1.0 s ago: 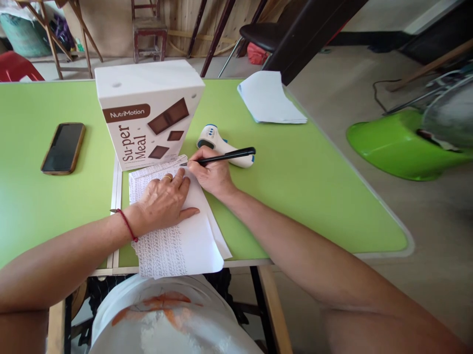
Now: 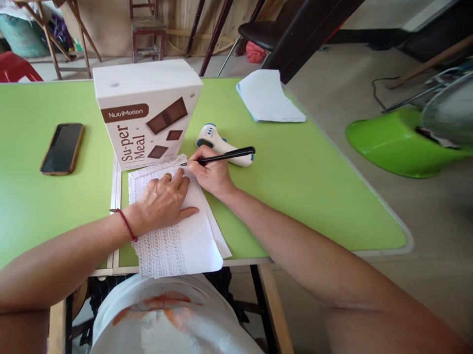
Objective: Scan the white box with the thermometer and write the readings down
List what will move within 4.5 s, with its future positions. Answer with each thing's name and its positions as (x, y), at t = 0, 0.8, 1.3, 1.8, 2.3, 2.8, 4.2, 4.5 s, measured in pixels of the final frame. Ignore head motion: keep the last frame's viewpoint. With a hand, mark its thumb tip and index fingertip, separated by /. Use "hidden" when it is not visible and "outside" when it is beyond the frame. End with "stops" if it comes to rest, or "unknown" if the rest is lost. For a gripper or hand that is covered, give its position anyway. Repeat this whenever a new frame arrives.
white NutriMotion Super Meal box: (148, 114) (148, 114) (148, 114) (148, 114) (148, 114) (148, 114) (146, 117) (117, 69)
white and blue infrared thermometer: (221, 145) (221, 145) (221, 145) (221, 145) (221, 145) (221, 145) (217, 144) (255, 108)
black pen: (219, 157) (221, 155) (221, 156) (221, 156) (223, 155) (223, 155) (206, 184) (206, 184)
left hand: (194, 208)/(182, 185) (193, 208)/(182, 182) (194, 207)/(182, 183) (195, 208)/(182, 182) (193, 207)/(182, 182) (193, 207)/(183, 183) (138, 157)/(122, 133) (125, 142)/(111, 123)
right hand: (190, 162)/(193, 165) (192, 161)/(194, 165) (192, 161)/(196, 164) (193, 161)/(196, 164) (194, 161)/(196, 164) (194, 159)/(197, 165) (215, 156)/(222, 142) (236, 135)/(261, 107)

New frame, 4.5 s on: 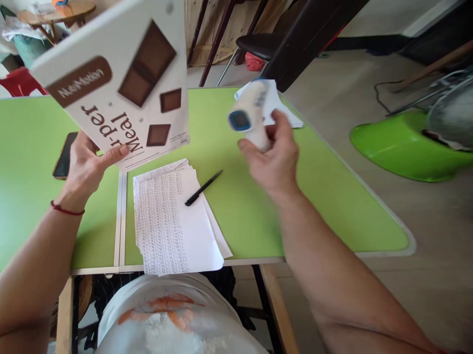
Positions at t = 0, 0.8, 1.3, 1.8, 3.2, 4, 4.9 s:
white NutriMotion Super Meal box: (127, 87) (167, 156) (169, 158) (166, 159) (166, 159) (142, 127) (149, 128)
white and blue infrared thermometer: (253, 116) (187, 217) (186, 221) (183, 222) (183, 222) (239, 149) (233, 160)
black pen: (204, 188) (204, 188) (204, 188) (204, 188) (204, 188) (204, 188) (225, 181)
left hand: (132, 148)/(120, 131) (152, 194)/(154, 169) (151, 198)/(157, 168) (151, 198)/(155, 167) (151, 199)/(154, 177) (136, 178)/(131, 148) (156, 202)/(131, 195)
right hand: (236, 141)/(259, 115) (178, 233)/(176, 237) (174, 236)/(172, 239) (170, 234)/(171, 235) (170, 236)/(172, 238) (228, 167)/(236, 153) (224, 174)/(221, 179)

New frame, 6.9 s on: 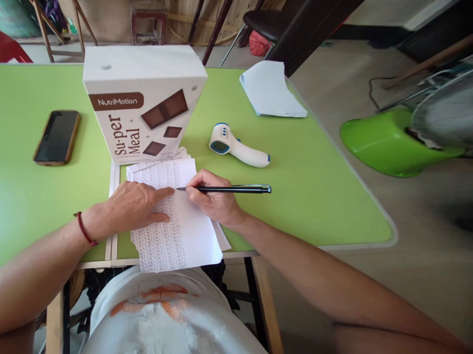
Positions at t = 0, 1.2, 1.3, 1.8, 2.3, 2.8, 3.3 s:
black pen: (225, 189) (232, 188) (232, 188) (232, 186) stops
right hand: (187, 188)/(191, 193) (191, 187)/(195, 191) (191, 187)/(196, 192) (194, 184)/(196, 188) (194, 184)/(198, 188) (193, 186)/(197, 189) (195, 182)/(198, 188)

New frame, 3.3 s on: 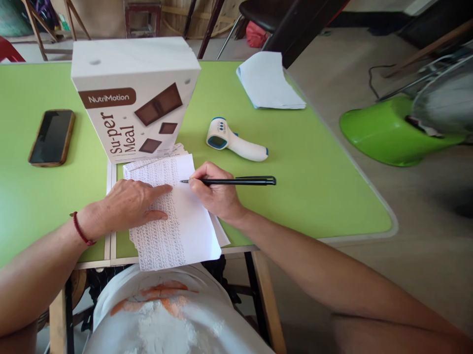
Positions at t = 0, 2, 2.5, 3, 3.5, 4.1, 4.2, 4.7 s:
white NutriMotion Super Meal box: (135, 98) (137, 102) (132, 89) (158, 157) (160, 162) stops
white and blue infrared thermometer: (234, 142) (234, 142) (234, 142) (226, 138) hidden (199, 209) (198, 206) (195, 203)
black pen: (229, 181) (202, 189) (197, 217) stops
left hand: (161, 214)/(166, 191) (133, 144)/(119, 118) (125, 151)/(122, 131) (139, 190)/(149, 169) (142, 202)/(157, 154) (139, 211)/(152, 173) (141, 210)/(155, 169) (141, 207)/(152, 167)
right hand: (192, 179)/(196, 184) (205, 171)/(186, 166) (209, 168)/(195, 167) (223, 153)/(225, 138) (278, 230)/(241, 184) (178, 231)/(169, 226) (174, 229)/(169, 218) (167, 223)/(168, 201)

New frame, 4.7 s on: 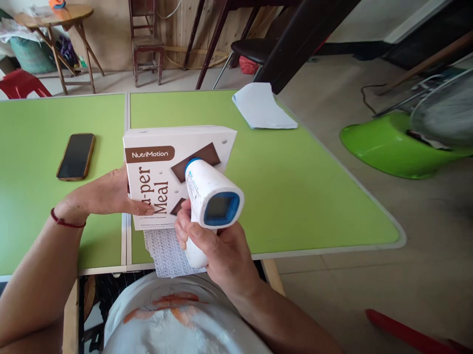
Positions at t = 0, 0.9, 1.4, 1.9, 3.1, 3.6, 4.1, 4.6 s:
white NutriMotion Super Meal box: (175, 174) (175, 174) (173, 167) (151, 124) (146, 109) (156, 121) (159, 125) (159, 125)
white and blue infrared thermometer: (208, 206) (211, 205) (226, 193) (215, 157) (227, 162) stops
black pen: (208, 222) (208, 222) (208, 222) (208, 222) (213, 186) (225, 198) (222, 221) (220, 239)
sheaf of handwritten paper sheets: (167, 252) (167, 252) (167, 252) (167, 252) (184, 220) (184, 218) (179, 221) (164, 226)
left hand: (158, 213)/(166, 180) (158, 212)/(170, 174) (159, 204)/(164, 167) (145, 165)/(130, 132) (144, 154)/(122, 128) (151, 158)/(136, 138) (142, 189)/(132, 187) (142, 190)/(136, 188)
right hand: (184, 224)/(182, 208) (187, 226)/(182, 209) (203, 219)/(203, 209) (209, 166)/(213, 155) (201, 227)/(199, 193) (207, 211)/(211, 206) (205, 222)/(203, 224) (199, 245)/(204, 244)

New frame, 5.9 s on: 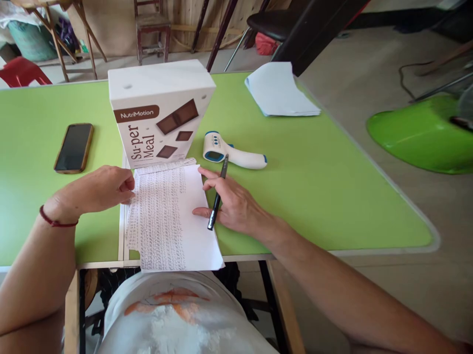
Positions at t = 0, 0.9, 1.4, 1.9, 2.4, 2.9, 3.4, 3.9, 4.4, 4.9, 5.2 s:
white NutriMotion Super Meal box: (160, 113) (159, 114) (186, 124) (169, 122) stops
black pen: (218, 193) (214, 195) (212, 195) (213, 192) (225, 192) (246, 189) (235, 199) stops
left hand: (129, 195)/(126, 198) (147, 157)/(132, 126) (155, 167)/(144, 139) (150, 168)/(134, 137) (176, 249)/(182, 212) (175, 252)/(180, 213) (177, 254)/(174, 215) stops
right hand: (191, 211)/(199, 193) (188, 216)/(198, 199) (187, 215)/(198, 198) (186, 214)/(196, 194) (195, 206)/(207, 199) (194, 191)/(193, 190) (194, 194)/(198, 198) (190, 194)/(196, 199) (192, 195)/(198, 200) stops

